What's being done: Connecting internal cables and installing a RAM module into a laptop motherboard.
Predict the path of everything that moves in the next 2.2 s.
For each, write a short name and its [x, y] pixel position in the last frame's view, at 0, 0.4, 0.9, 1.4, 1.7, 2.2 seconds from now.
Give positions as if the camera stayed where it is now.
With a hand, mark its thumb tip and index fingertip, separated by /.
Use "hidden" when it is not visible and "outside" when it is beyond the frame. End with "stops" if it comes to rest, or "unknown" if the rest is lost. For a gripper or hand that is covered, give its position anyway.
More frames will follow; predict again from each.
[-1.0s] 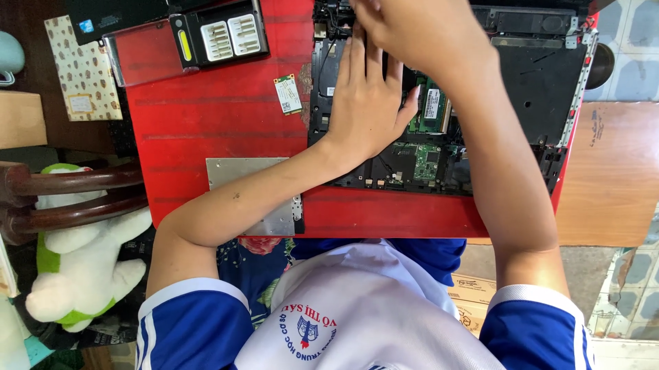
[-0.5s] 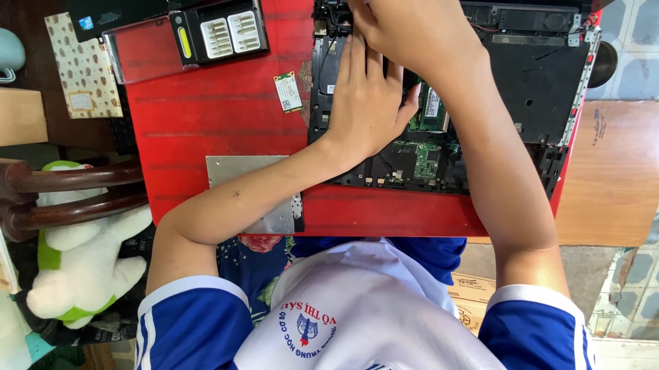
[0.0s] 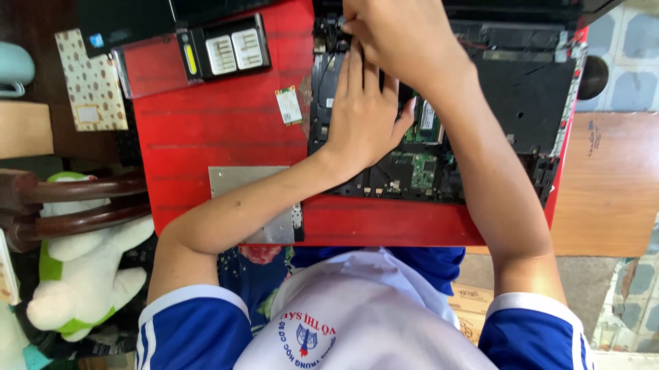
small silver-white screwdriver: hidden hidden hidden [479, 38] [464, 56] [459, 60]
left hand: [411, 100]/[385, 64] [412, 97]/[386, 53] [413, 97]/[394, 49] [442, 69]/[437, 69] [422, 64]/[418, 71] [423, 61]/[415, 84]
right hand: [356, 7]/[362, 21] [367, 12]/[370, 23] [365, 3]/[372, 4] [459, 30]/[458, 38] [441, 48]/[438, 48] [436, 56]/[430, 56]

